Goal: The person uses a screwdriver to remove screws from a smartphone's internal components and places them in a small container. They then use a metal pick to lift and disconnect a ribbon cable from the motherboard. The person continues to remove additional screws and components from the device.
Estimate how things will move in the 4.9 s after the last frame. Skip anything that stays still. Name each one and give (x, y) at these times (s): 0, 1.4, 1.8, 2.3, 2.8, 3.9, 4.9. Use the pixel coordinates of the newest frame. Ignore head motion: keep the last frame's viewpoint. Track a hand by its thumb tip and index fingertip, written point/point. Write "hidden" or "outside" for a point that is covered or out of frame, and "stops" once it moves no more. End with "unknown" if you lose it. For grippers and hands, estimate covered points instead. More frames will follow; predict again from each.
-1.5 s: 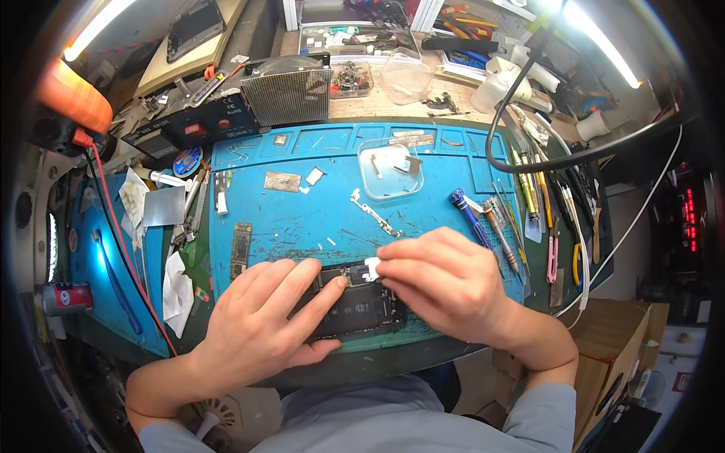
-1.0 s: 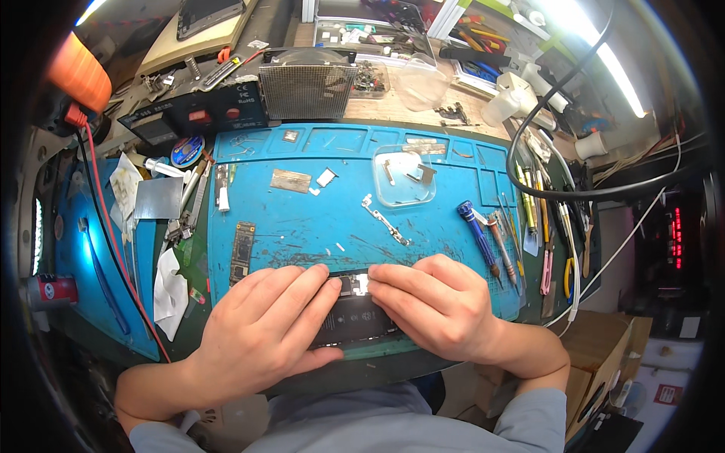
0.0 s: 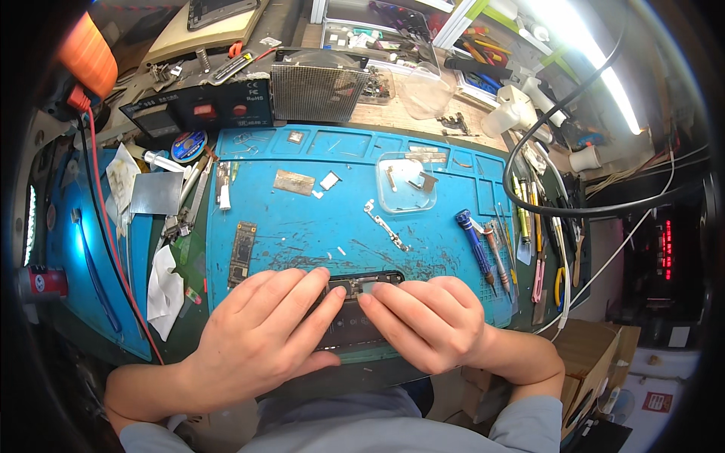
opened black smartphone: (343, 314) (330, 302) (352, 310) stops
left hand: (331, 361)/(333, 295) (346, 354)/(341, 318) (344, 354)/(341, 318) (340, 354)/(343, 319) (335, 348)/(340, 310) (350, 362)/(352, 298) (340, 354)/(356, 292)
right hand: (389, 315)/(378, 296) (384, 319)/(372, 302) (384, 319)/(372, 301) (386, 313)/(375, 292) (387, 310)/(383, 284) (385, 313)/(380, 281) (513, 220)/(515, 203)

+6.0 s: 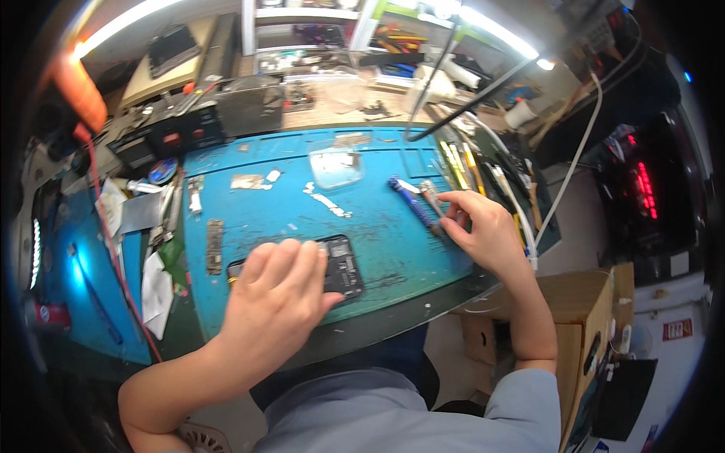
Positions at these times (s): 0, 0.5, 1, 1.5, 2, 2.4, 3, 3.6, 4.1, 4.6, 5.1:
silver and copper screwdriver: (436, 204) (347, 190) (309, 156) (309, 154) (311, 155) (352, 170) (383, 196) (381, 196) (377, 213) (366, 227) (366, 229)
left hand: (326, 302)/(314, 255) (332, 308)/(315, 266) (333, 313)/(320, 261) (332, 312)/(319, 260) (327, 308)/(319, 261) (319, 307)/(321, 263) (311, 304)/(318, 265) (276, 282)/(312, 261) (287, 276)/(313, 259) (307, 282)/(313, 259) (301, 278)/(312, 260)
right hand: (447, 221)/(447, 203) (347, 198)/(350, 151) (317, 157)/(317, 120) (318, 156)/(319, 118) (319, 155)/(320, 117) (356, 176)/(367, 116) (386, 211)/(390, 153) (383, 208)/(391, 145) (380, 223)/(386, 160) (365, 245)/(371, 183) (364, 247)/(369, 188)

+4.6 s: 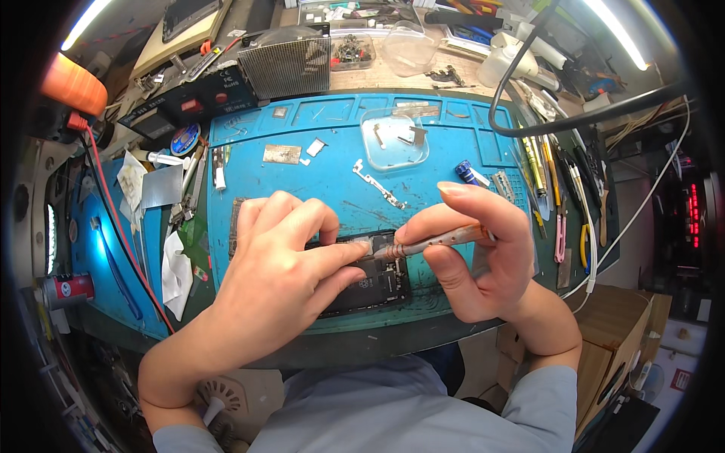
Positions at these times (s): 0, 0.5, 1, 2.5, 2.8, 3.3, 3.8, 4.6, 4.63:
silver and copper screwdriver: (428, 243) (427, 246) (423, 247) (456, 200) (448, 200) (427, 171) (429, 176) (368, 151) (370, 151)
left hand: (347, 277)/(357, 252) (341, 271)/(356, 253) (340, 273)/(357, 251) (362, 309)/(361, 250) (375, 306)/(362, 246) (292, 198)/(284, 187) (236, 172)/(235, 160) (301, 174)/(299, 158) (306, 173)/(305, 157)
right hand: (422, 255)/(443, 181) (421, 256)/(439, 187) (418, 257)/(431, 190) (459, 205)/(484, 138) (454, 202)/(477, 139) (433, 176)/(452, 106) (439, 176)/(463, 104) (375, 155)/(381, 91) (374, 156)/(379, 93)

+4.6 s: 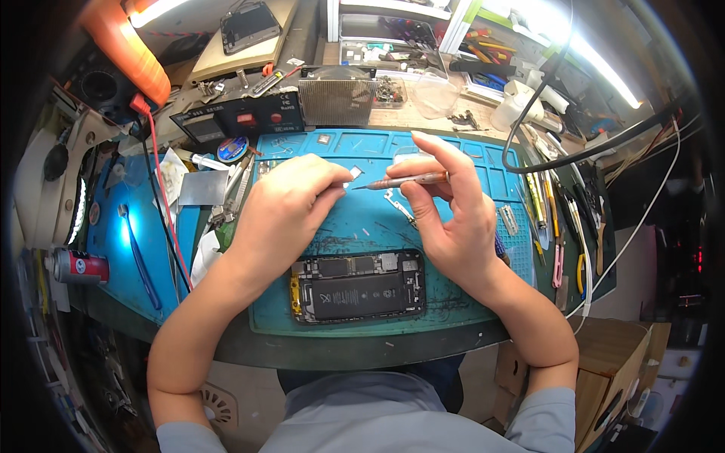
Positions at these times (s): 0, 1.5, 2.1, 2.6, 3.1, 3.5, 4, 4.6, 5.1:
silver and copper screwdriver: (402, 181) (508, 213) hidden hidden hidden hidden hidden hidden hidden
blue screwdriver: (500, 247) (493, 225) (454, 220) (459, 214) (456, 220) (458, 223) (460, 215) (458, 209) (455, 208)
left hand: (342, 195)/(343, 181) (326, 195)/(330, 170) (357, 237)/(364, 198) (356, 229)/(358, 186) unknown
right hand: (404, 185)/(415, 134) (496, 237)/(502, 221) (423, 235)/(489, 157) (429, 231)/(501, 170) (425, 239)/(511, 157) (429, 243)/(513, 154) (415, 231)/(503, 136) (413, 222)/(496, 136) (412, 221)/(488, 135)

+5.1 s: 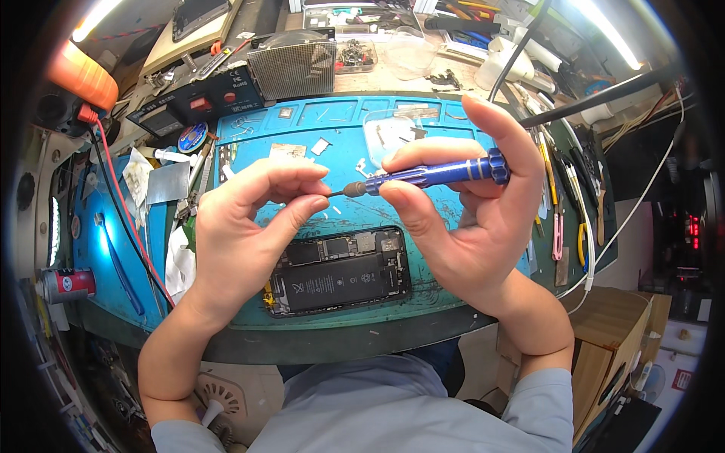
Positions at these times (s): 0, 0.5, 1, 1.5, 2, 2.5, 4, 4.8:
blue screwdriver: (426, 177) (424, 178) (425, 174) (424, 175) (422, 176) (423, 175) (396, 192) (396, 199)
left hand: (319, 203)/(321, 172) (318, 205)/(323, 174) (327, 218)/(329, 171) (326, 219)/(327, 198) (329, 219)/(324, 207) (327, 224)/(327, 200) (341, 250)/(350, 237) (342, 251)/(349, 238)
right hand: (382, 195)/(467, 86) (386, 195)/(466, 83) (395, 185)/(472, 82) (387, 191)/(470, 79) (382, 195)/(463, 80) (384, 191)/(466, 80) (363, 227)/(377, 128) (360, 232)/(375, 137)

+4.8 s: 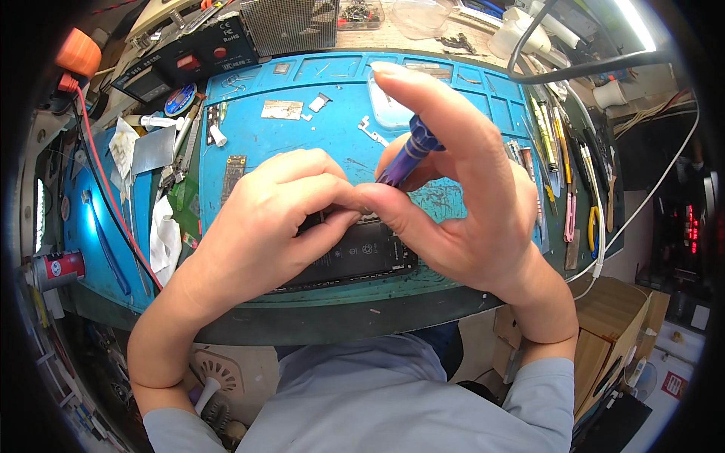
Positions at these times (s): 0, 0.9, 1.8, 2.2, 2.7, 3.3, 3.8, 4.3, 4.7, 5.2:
blue screwdriver: (408, 156) (394, 180) (377, 200) (383, 194) (386, 193) (377, 198) (367, 211) hidden hidden hidden
right hand: (363, 196)/(386, 79) (358, 212)/(355, 99) (356, 215)/(323, 129) (355, 213)/(324, 121) (359, 203)/(332, 115) (365, 204)/(322, 121) (361, 208)/(315, 140) (360, 227)/(329, 153) (366, 216)/(306, 165) (363, 230)/(312, 163)

